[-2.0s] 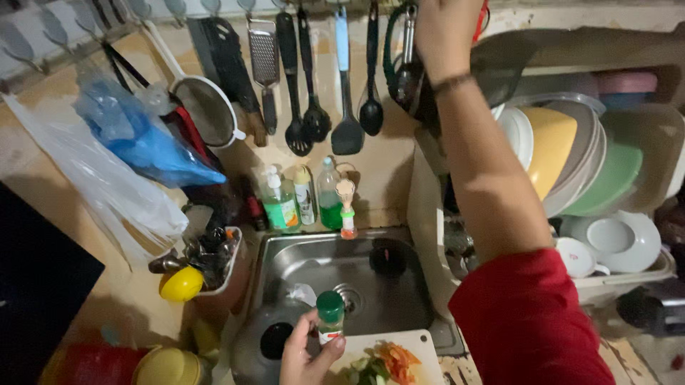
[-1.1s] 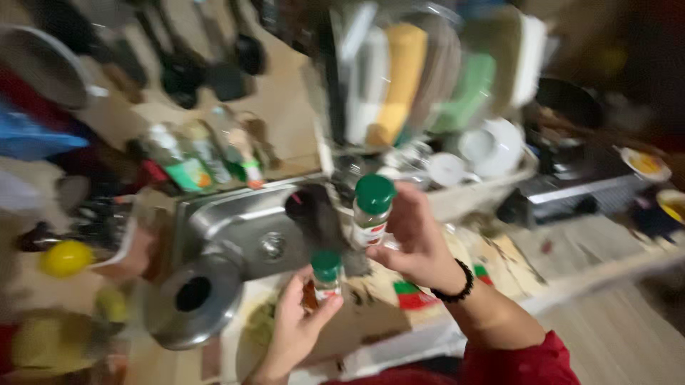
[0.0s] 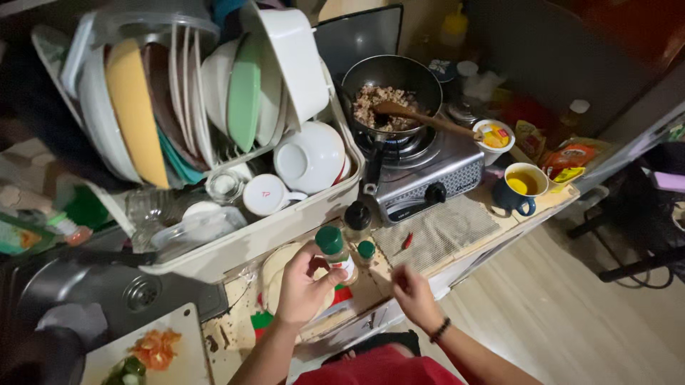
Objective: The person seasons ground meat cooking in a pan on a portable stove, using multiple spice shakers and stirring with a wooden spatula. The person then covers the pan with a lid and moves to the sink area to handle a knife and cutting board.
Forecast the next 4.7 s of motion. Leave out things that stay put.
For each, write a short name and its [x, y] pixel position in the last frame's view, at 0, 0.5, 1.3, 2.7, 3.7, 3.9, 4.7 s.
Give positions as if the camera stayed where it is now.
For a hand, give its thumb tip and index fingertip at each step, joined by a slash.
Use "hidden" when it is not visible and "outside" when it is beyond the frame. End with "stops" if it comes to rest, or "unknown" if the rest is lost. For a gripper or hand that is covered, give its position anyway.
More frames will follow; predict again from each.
green-capped spice shaker: [336, 253] [383, 205] [447, 181] [469, 53] [395, 61] [390, 67] [437, 59]
left hand: [347, 272]/[338, 252] [394, 221]/[382, 202] [453, 177]/[437, 157] [383, 181]/[372, 160] [377, 168]/[367, 153] [377, 168]/[367, 154] [384, 171]/[365, 151]
right hand: [394, 286]/[395, 278] [459, 285]/[458, 286] [452, 206]/[438, 174] [463, 75]/[466, 44] [400, 65]/[389, 55] [393, 74]/[384, 63] [438, 78]/[424, 60]

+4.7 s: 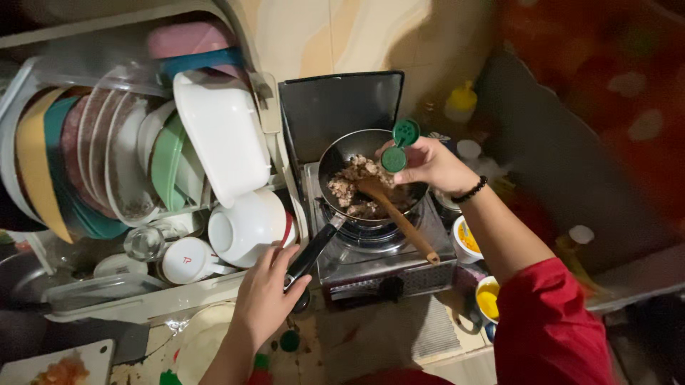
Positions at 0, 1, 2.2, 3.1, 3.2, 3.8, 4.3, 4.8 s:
green-capped spice shaker: [398, 158] [345, 264] [350, 294] [436, 310] [409, 316] [390, 329] [361, 310] [346, 281]
left hand: [306, 276]/[292, 246] [327, 272]/[334, 206] [278, 274]/[304, 231] [325, 327]/[326, 304] [326, 328]/[327, 306] [332, 329]/[334, 308] [351, 326]/[343, 287] [333, 311]/[338, 289]
right hand: [395, 179]/[384, 155] [351, 301]/[350, 255] [359, 314]/[364, 256] [412, 329]/[432, 304] [407, 334]/[421, 301] [392, 336]/[393, 313] [370, 335]/[374, 301] [390, 324]/[395, 265]

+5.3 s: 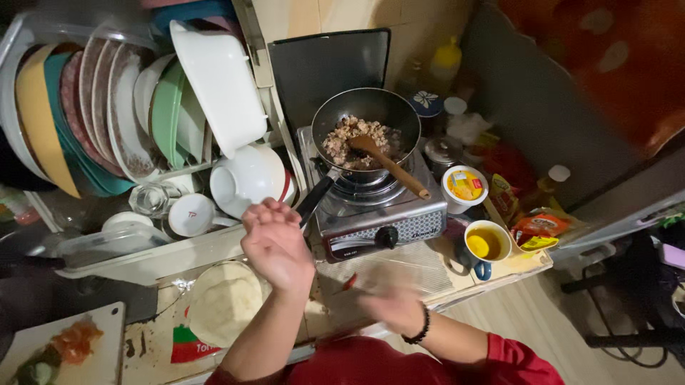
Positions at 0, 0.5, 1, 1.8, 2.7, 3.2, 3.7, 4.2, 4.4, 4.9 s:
green-capped spice shaker: [355, 243] [360, 253] [358, 252] [361, 254] [367, 245] [362, 247] [354, 225] [354, 242] [345, 254] [347, 250]
left hand: [257, 231]/[265, 215] [352, 251]/[361, 232] [341, 252]/[366, 230] [340, 249]/[362, 232] [354, 246]/[350, 223] [362, 262]/[346, 248] [347, 253]/[343, 243] [318, 237]/[312, 208] [317, 235]/[313, 204] [334, 255]/[326, 218]
right hand: [362, 295]/[363, 263] [368, 278]/[352, 257] [379, 258]/[352, 273] [380, 248]/[356, 278] [379, 239]/[373, 242] [368, 204]/[376, 211] [352, 243]/[349, 213] [348, 266]/[349, 235] [338, 284]/[335, 248] [346, 275]/[348, 240]

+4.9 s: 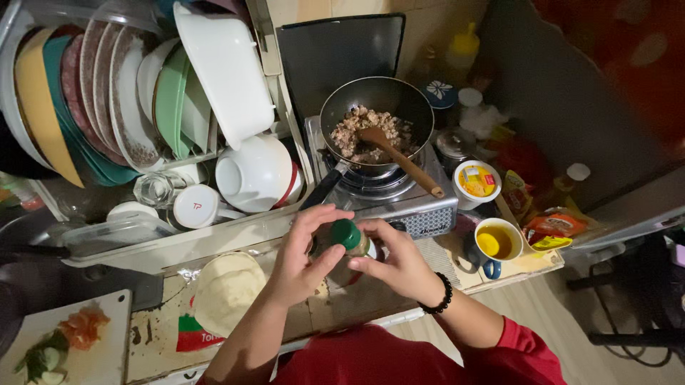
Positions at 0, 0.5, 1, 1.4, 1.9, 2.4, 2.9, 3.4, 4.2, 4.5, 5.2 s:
green-capped spice shaker: [354, 241] [359, 254] [413, 96] [381, 79] [373, 91] [416, 76] [420, 98] [401, 64] [375, 71] [378, 90] [422, 86]
left hand: [340, 246]/[333, 207] [357, 240]/[348, 227] [315, 200]/[307, 179] [305, 215]/[297, 195] [328, 224]/[312, 194] [316, 214]/[314, 189] stops
right hand: [352, 265]/[355, 229] [369, 250]/[346, 251] [413, 115]/[407, 86] [391, 85]/[375, 77] [389, 84]/[373, 77] [415, 83]/[407, 77] [432, 91]/[418, 84] [407, 73]/[394, 63] [378, 77]/[370, 72] [393, 72]/[384, 67] [431, 78]/[421, 70]

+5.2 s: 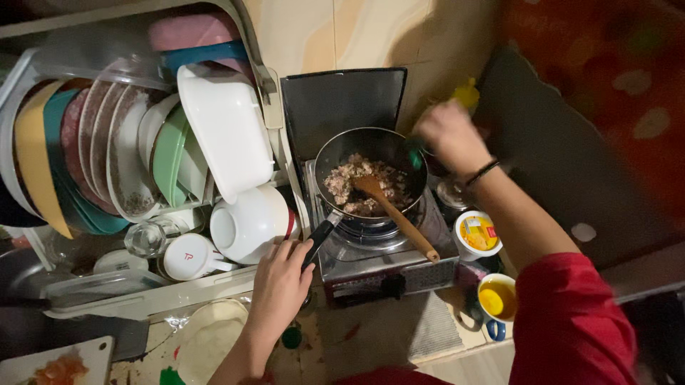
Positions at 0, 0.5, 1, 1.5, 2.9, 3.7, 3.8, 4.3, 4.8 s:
green-capped spice shaker: [422, 141] [391, 116] [390, 118] [402, 136] [344, 291] [315, 312] [325, 316] [325, 326] [330, 315]
left hand: [312, 266]/[309, 240] [311, 266]/[307, 241] [310, 268]/[306, 240] [291, 284]/[283, 254] [242, 326]/[246, 311] [317, 318]/[326, 294] [308, 324]/[326, 292] [323, 333]/[335, 315] [322, 309]/[335, 284]
right hand: [430, 134]/[421, 126] [395, 120]/[388, 115] [387, 133]/[390, 110] [414, 134]/[417, 87] [325, 325]/[320, 298] [330, 327]/[313, 309] [345, 319]/[318, 320] [348, 308]/[327, 337] [353, 313]/[320, 326]

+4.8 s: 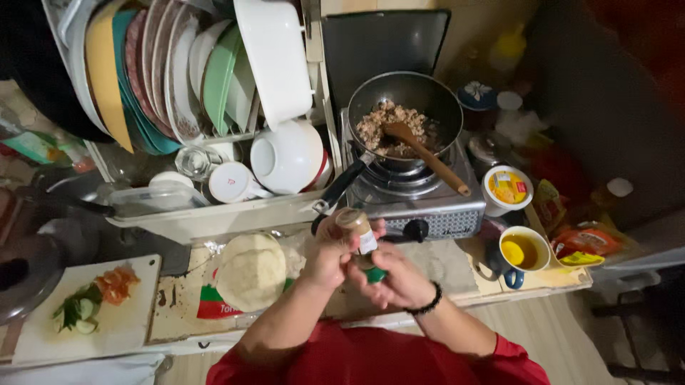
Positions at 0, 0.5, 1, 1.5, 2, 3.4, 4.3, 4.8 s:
green-capped spice shaker: [362, 244] [373, 236] [381, 231] [465, 218] [447, 263] [387, 210] [397, 233] [395, 228]
left hand: [355, 236]/[367, 217] [358, 231]/[382, 218] [362, 229]/[382, 211] [385, 256]/[378, 202] [363, 251]/[358, 216] [367, 228]/[360, 206] [398, 224]/[403, 202] [373, 202]/[390, 191]
right hand: [383, 243]/[351, 255] [396, 233]/[363, 254] [400, 226]/[368, 254] [443, 233]/[458, 197] [413, 270]/[429, 238] [382, 228]/[401, 203] [407, 236]/[387, 219] [397, 251]/[395, 214]

